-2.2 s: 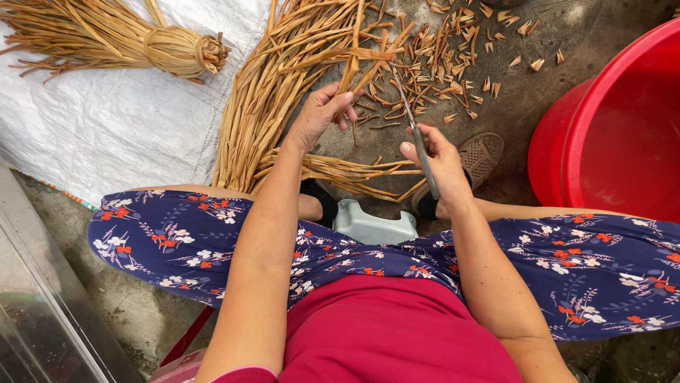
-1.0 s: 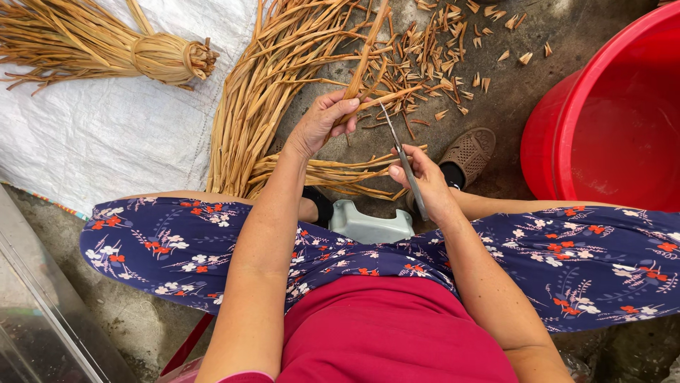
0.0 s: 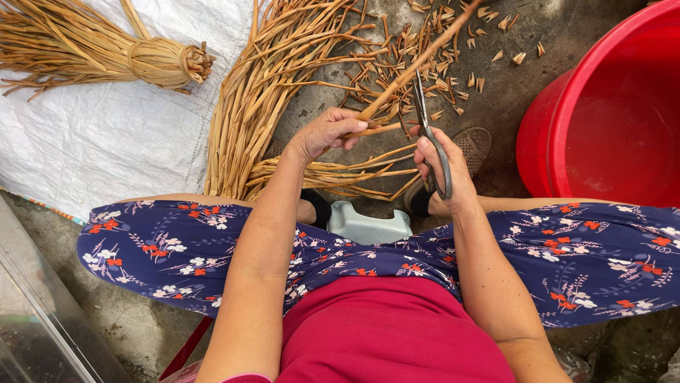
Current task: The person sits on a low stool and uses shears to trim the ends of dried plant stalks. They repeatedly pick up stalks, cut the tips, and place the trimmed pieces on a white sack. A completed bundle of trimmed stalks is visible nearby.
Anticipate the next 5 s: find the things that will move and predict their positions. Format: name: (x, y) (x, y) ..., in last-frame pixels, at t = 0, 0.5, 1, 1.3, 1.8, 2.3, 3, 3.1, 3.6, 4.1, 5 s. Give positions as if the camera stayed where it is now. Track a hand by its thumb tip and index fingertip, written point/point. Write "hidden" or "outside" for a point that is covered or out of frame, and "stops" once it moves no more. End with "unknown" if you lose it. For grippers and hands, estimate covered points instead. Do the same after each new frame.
metal shears: (427, 132) (464, 120) (464, 111) (367, 156) (350, 187) (350, 189) (393, 126) (388, 123) (415, 118) (438, 106) (453, 102)
small bunch of dried stalks: (357, 121) (359, 127) (381, 150) hidden hidden hidden hidden hidden hidden hidden hidden
small bunch of dried stalks: hidden hidden hidden hidden (265, 96) (349, 139) (323, 78) (332, 82) (341, 87) (353, 96) (351, 96)
left hand: (363, 124)/(376, 127) (368, 131)/(379, 133) (396, 154)/(390, 157) (365, 149)/(364, 140) (273, 103)/(266, 84) (361, 150)/(363, 145) (332, 80)/(344, 74) (342, 89)/(353, 81) (357, 94)/(358, 63) (365, 102)/(375, 77) (360, 99)/(374, 78)
right hand: (419, 139)/(411, 134) (452, 121)/(446, 117) (438, 111)/(449, 101) (355, 159)/(363, 136) (344, 196)/(345, 182) (352, 199)/(352, 187) (388, 161)/(399, 123) (380, 156)/(394, 119) (396, 138)/(412, 109) (418, 130)/(434, 96) (430, 122)/(452, 91)

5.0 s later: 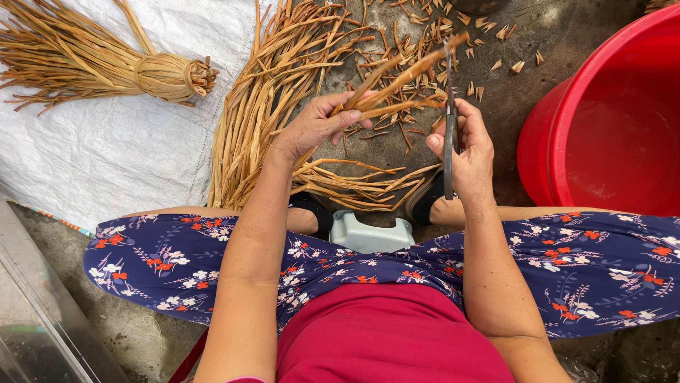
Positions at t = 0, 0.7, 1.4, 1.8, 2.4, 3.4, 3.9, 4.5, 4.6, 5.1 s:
metal shears: (450, 115) (429, 120) (413, 133) (464, 113) (356, 199) (364, 183) (406, 131) (388, 137) (385, 137) (392, 134)
small bunch of dried stalks: (351, 110) (339, 111) (302, 94) (330, 95) hidden hidden hidden hidden hidden hidden
small bunch of dried stalks: hidden hidden hidden hidden (296, 119) (326, 107) (319, 111) (325, 118) (326, 121) (332, 122)
left hand: (359, 112)/(372, 92) (340, 114)/(357, 95) (305, 88)/(326, 78) (343, 106)/(350, 85) (317, 130)/(315, 117) (339, 110)/(344, 106) (330, 108)/(336, 103) (339, 117)/(346, 114) (342, 121)/(350, 117) (347, 124)/(354, 120)
right hand: (428, 134)/(449, 103) (419, 132)/(420, 115) (411, 137)/(401, 128) (444, 115)/(445, 106) (349, 201)/(346, 177) (354, 188)/(352, 165) (394, 140)/(403, 121) (380, 155)/(392, 127) stops

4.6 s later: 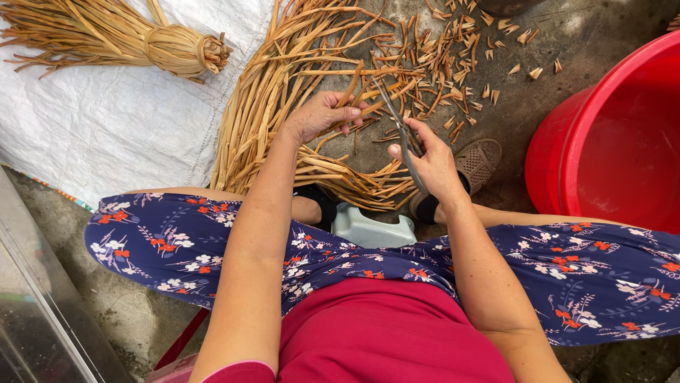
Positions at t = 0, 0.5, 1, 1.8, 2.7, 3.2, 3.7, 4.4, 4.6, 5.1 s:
metal shears: (403, 131) (411, 128) (420, 117) (439, 114) (351, 186) (351, 187) (371, 163) (361, 136) (362, 133) (361, 140)
small bunch of dried stalks: hidden hidden hidden hidden (294, 86) (319, 113) (323, 105) (318, 115) stops
left hand: (359, 112)/(367, 108) (363, 115)/(370, 112) (367, 114)/(376, 106) (364, 134)/(368, 122) (293, 105)/(298, 74) (329, 124)/(323, 118) (339, 109)/(342, 100) (326, 104)/(333, 103) (331, 103)/(335, 106) (332, 96)/(338, 105)
right hand: (391, 149)/(405, 123) (395, 146)/(409, 120) (408, 132)/(416, 113) (420, 118)/(424, 107) (347, 197)/(339, 175) (347, 197)/(343, 172) (357, 166)/(366, 144) (348, 162)/(364, 127) (347, 159)/(364, 126) (350, 153)/(361, 128)

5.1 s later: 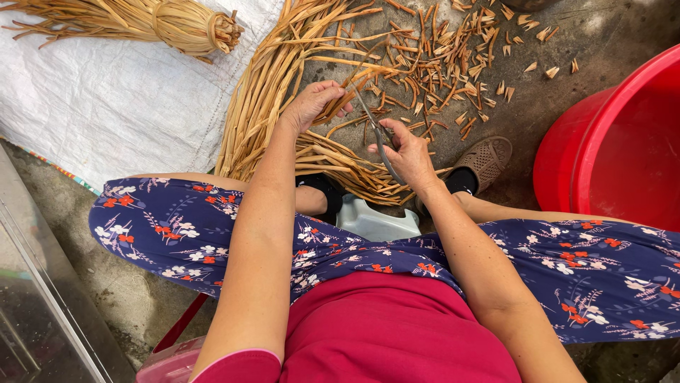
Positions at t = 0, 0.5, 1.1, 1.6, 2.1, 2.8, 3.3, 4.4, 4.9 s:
metal shears: (377, 131) (398, 120) (419, 120) (437, 102) (434, 111) (355, 167) (355, 173) (413, 117) (405, 116)
small bunch of dried stalks: (338, 101) (342, 106) (347, 102) (342, 109) (370, 136) hidden hidden hidden hidden
small bunch of dried stalks: hidden hidden hidden hidden hidden (278, 86) (345, 109) (348, 78) (349, 80)
left hand: (349, 84)/(354, 93) (355, 97)/(361, 98) (365, 86)/(375, 87) (357, 98)/(370, 105) (381, 130)/(385, 136) (298, 95)/(281, 76) (354, 129)/(353, 118) (362, 79)/(363, 70) (366, 87)/(366, 76)
right hand: (365, 144)/(377, 118) (380, 121)/(395, 104) (411, 109)/(407, 110) (433, 95)/(428, 84) (411, 98)/(429, 85) (339, 171)/(336, 155) (344, 182)/(343, 169) (402, 142)/(418, 114) (396, 141)/(414, 115)

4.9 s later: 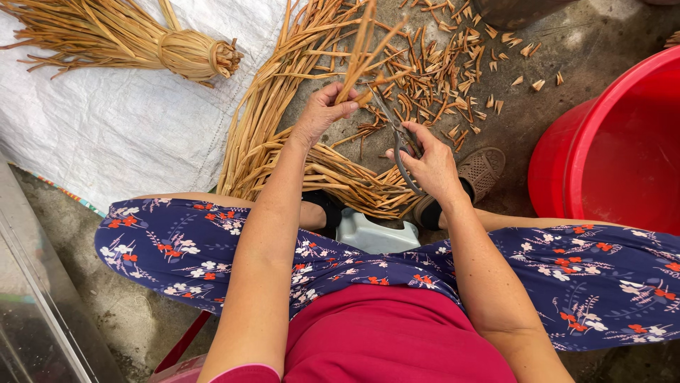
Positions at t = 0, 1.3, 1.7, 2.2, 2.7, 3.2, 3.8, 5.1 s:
metal shears: (396, 130) (428, 121) (477, 115) (412, 156) (431, 129) (468, 124) (411, 129) (352, 179)
small bunch of dried stalks: (342, 98) (357, 113) (361, 108) (338, 87) (349, 94) (348, 94) (347, 147) hidden
left hand: (358, 104)/(358, 94) (368, 118)/(369, 119) (382, 119)/(386, 108) (351, 84)/(356, 73) (363, 98)/(369, 86) (363, 98)/(368, 87) (363, 161)/(355, 143) (336, 107)/(332, 96)
right hand: (389, 154)/(405, 128) (418, 128)/(425, 113) (465, 120)/(464, 109) (410, 166)/(403, 153) (410, 152)/(436, 124) (443, 140)/(470, 118) (394, 133)/(413, 106) (346, 188)/(344, 165)

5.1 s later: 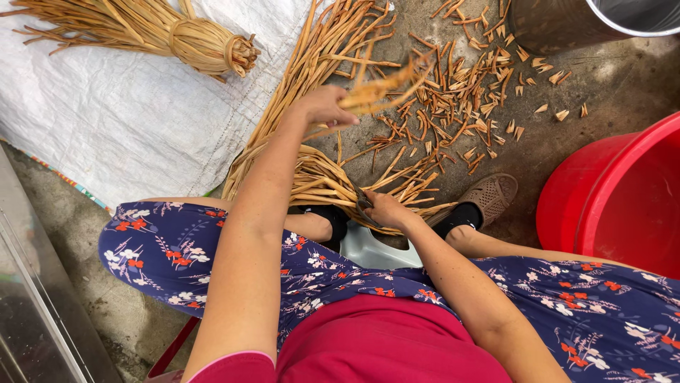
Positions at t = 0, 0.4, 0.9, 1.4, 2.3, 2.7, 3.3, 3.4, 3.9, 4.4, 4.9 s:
metal shears: (364, 200) (392, 192) (441, 179) (442, 155) (467, 159) (463, 157) (462, 179) (454, 182) (469, 163) (441, 193) (453, 171)
small bunch of dried stalks: (345, 104) (366, 126) (356, 108) (358, 119) (365, 124) (365, 130) (379, 112) (376, 105) (374, 128) (347, 99) (336, 96)
left hand: (356, 126)/(353, 113) (375, 140)/(381, 133) (367, 108)/(371, 105) (371, 128)/(377, 112) (373, 137)/(380, 122) (373, 142)/(381, 128) (388, 117)/(396, 104) (384, 111)/(392, 97) (382, 127)/(393, 120) (353, 91)/(362, 83) (341, 90)/(351, 82)
right hand: (358, 210)/(357, 185) (386, 202)/(389, 180) (426, 194)/(434, 167) (423, 175)/(446, 144) (445, 175)/(461, 150) (448, 167)/(455, 147) (449, 192)/(452, 171) (443, 192)/(443, 171) (468, 171)/(453, 155) (441, 197)/(425, 184) (448, 173)/(437, 164)

